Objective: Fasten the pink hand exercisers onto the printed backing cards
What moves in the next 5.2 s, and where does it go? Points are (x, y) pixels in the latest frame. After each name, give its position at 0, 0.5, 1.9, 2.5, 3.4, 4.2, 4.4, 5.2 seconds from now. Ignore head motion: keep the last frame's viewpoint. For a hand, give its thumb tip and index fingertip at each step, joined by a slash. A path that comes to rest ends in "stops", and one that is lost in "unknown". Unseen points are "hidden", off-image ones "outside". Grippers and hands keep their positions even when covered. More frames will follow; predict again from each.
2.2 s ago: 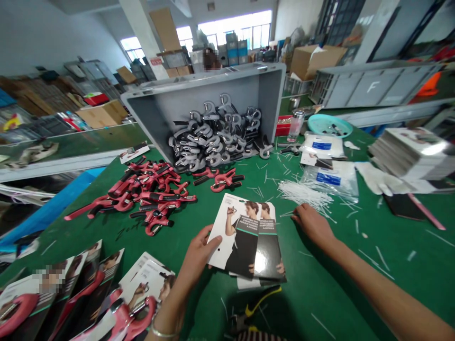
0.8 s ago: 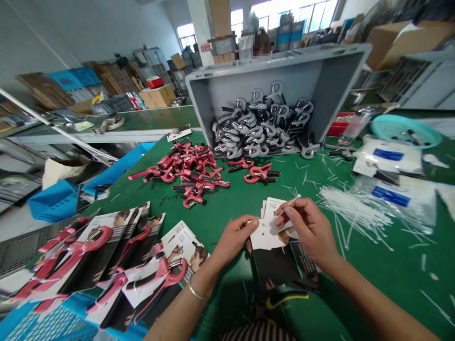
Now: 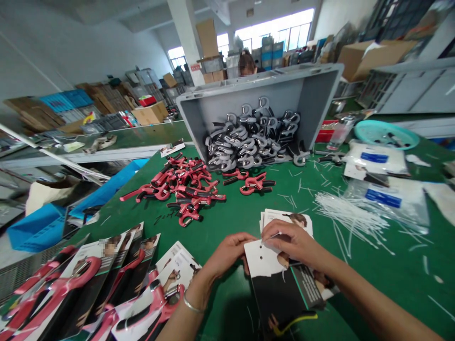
printed backing card: (277, 275) (280, 253) (280, 261) (282, 265) (280, 261) (281, 247) stops
pink hand exerciser: (254, 181) (254, 181) (254, 181) (254, 181) (254, 181) (280, 182) (267, 229) (283, 247)
white zip tie: (277, 237) (273, 215) (273, 224) (264, 239) (252, 256) (282, 266) hidden hidden
left hand: (255, 241)/(260, 245) (249, 232)/(251, 231) (257, 245)/(260, 236) (261, 243)/(254, 234) (245, 240)/(243, 237) (248, 240)/(240, 222) (259, 224)/(252, 208) (269, 234)/(274, 232)
right hand: (268, 241)/(265, 243) (266, 221)/(264, 223) (267, 223)/(263, 225) (264, 243)/(260, 236) (275, 205)/(268, 204) (279, 198)/(283, 202) (276, 245)/(275, 244) (295, 261)/(289, 248)

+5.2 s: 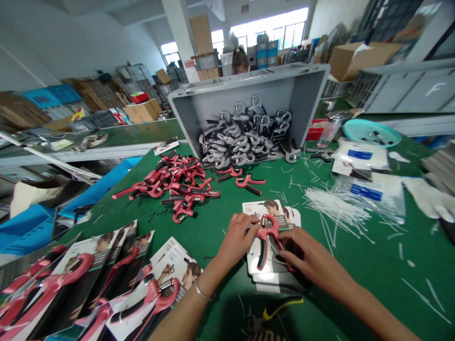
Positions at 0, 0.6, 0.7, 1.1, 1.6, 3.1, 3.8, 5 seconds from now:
left hand: (259, 227)/(264, 224) (267, 226)/(270, 229) (268, 226)/(270, 228) (267, 229)/(270, 229) (267, 229)/(269, 229) (263, 261)/(253, 248) (254, 251)/(255, 247) (258, 251)/(261, 248)
right hand: (281, 250)/(277, 239) (275, 233)/(272, 234) (277, 233)/(273, 235) (271, 238)/(268, 242) (270, 238)/(269, 243) (270, 256)/(270, 257) (261, 248)/(258, 252) (263, 250)/(263, 252)

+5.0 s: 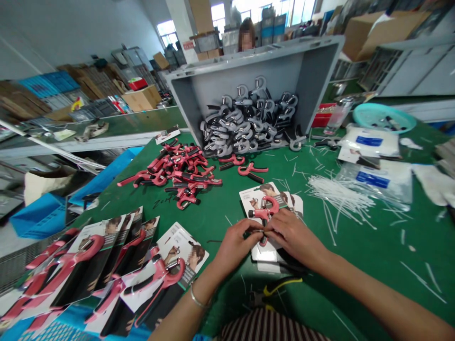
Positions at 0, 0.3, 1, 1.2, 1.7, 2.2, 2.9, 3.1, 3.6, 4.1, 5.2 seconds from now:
printed backing card: (264, 222) (264, 222) (264, 222) (264, 222) (252, 217) (254, 216) (256, 219) (256, 219) (239, 200) (224, 189) (154, 277)
pink hand exerciser: (267, 216) (266, 216) (267, 215) (265, 215) (252, 216) (253, 214) (258, 218) (258, 217) (238, 199) (228, 187) (150, 287)
yellow-handled cutting pliers: (273, 292) (273, 292) (273, 292) (273, 292) (273, 292) (306, 313) (284, 227) (282, 224) (276, 213) (256, 219) (247, 291)
white zip tie: (259, 230) (259, 230) (258, 229) (252, 227) (238, 224) hidden hidden hidden hidden hidden hidden
large stack of carded pink exercisers: (82, 259) (82, 259) (82, 259) (82, 259) (82, 259) (82, 259) (82, 259) (82, 259) (82, 259) (82, 259) (70, 265)
left hand: (260, 234)/(263, 231) (258, 229)/(263, 225) (255, 235)/(255, 225) (258, 237)/(253, 219) (230, 217)/(230, 213) (246, 223)/(243, 226) (252, 228)/(249, 224) (252, 226)/(249, 222) (232, 206)/(234, 213) (229, 202)/(224, 192) outside/(27, 267)
right hand: (266, 233)/(266, 235) (261, 230)/(262, 229) (264, 232)/(264, 234) (257, 229)/(258, 233) (284, 321)/(268, 283) (320, 319)/(301, 314) (291, 234)/(279, 211) (286, 231)/(274, 209) (274, 219)/(267, 206) (258, 227)/(254, 213) (194, 289)/(188, 247)

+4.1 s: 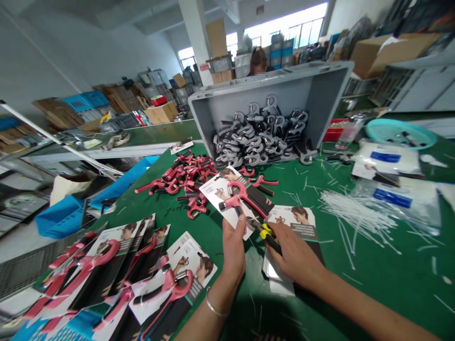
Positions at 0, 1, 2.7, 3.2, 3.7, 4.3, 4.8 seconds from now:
printed backing card: (236, 202) (164, 287) hidden hidden hidden hidden hidden
pink hand exerciser: (240, 200) (159, 298) hidden hidden hidden hidden hidden
yellow-handled cutting pliers: (267, 234) (257, 315) stops
white zip tie: hidden hidden hidden hidden (348, 250) (324, 276) (328, 242)
large stack of carded pink exercisers: (100, 263) (87, 268) hidden hidden hidden hidden hidden
left hand: (242, 216)/(236, 204) (32, 271)/(52, 267) (116, 299)/(127, 289) (253, 246)/(257, 239) (275, 244)/(269, 229) (303, 280)/(310, 278) (277, 241)/(271, 229)
right hand: (270, 243)/(265, 227) (202, 305)/(198, 259) unknown

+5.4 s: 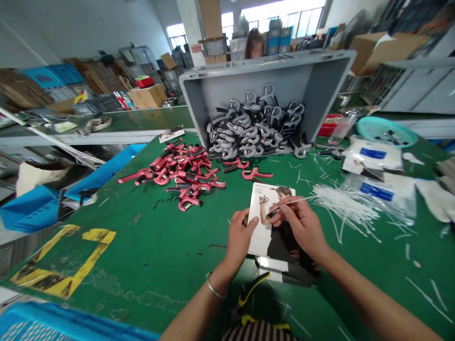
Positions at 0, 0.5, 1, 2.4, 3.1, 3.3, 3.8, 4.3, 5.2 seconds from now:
printed backing card: (274, 223) (250, 223) (256, 230) (252, 226) (258, 232) (260, 232) (258, 234) (258, 230) (261, 228)
white zip tie: (291, 203) (290, 201) (275, 213) (265, 216) (268, 215) (270, 216) (269, 217) (263, 228) (269, 226)
left hand: (256, 220)/(255, 210) (239, 220)/(237, 216) (240, 227)/(237, 223) (235, 214)/(238, 216) (249, 230)/(248, 215) (250, 240)/(259, 236) (255, 235)/(260, 233) (254, 231)/(248, 219) (250, 223)/(248, 216)
right hand: (282, 206)/(280, 206) (295, 200)/(292, 200) (266, 216)/(261, 218) (261, 218)/(255, 216) (262, 219)/(259, 221) (266, 218)/(262, 219) (266, 220)/(262, 222) (263, 228)/(261, 222) (263, 226)/(266, 229)

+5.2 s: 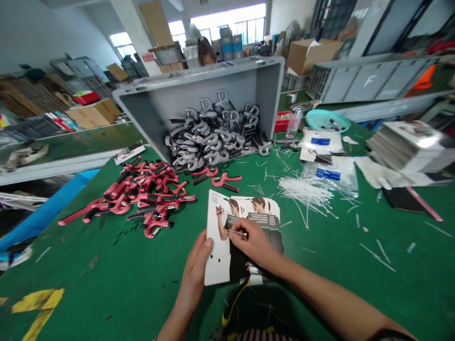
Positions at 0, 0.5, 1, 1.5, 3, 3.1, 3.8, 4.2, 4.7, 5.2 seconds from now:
printed backing card: (228, 237) (229, 247) (242, 229) (238, 234) (238, 234) (238, 234) (226, 222) (247, 257) (249, 252) (251, 272)
white zip tie: (236, 232) (238, 247) hidden hidden hidden hidden hidden hidden hidden hidden
white zip tie: hidden hidden (297, 209) (280, 265) (260, 302) (262, 300) (286, 219) (253, 237) (243, 246) (248, 222)
left hand: (212, 238)/(215, 227) (212, 246)/(213, 239) (217, 238)/(213, 227) (268, 268)/(272, 265) (251, 308)/(256, 297) (257, 307)/(261, 298) (196, 237)/(200, 234) (216, 236)/(220, 239) (219, 232)/(224, 234) (225, 239)/(227, 239)
right hand: (230, 234)/(234, 236) (244, 244)/(246, 246) (304, 212)/(306, 216) (291, 271)/(286, 265) (271, 304)/(272, 308) (266, 302)/(269, 305) (277, 222)/(278, 222) (243, 231)/(236, 230) (237, 237)/(229, 238) (240, 234)/(241, 233)

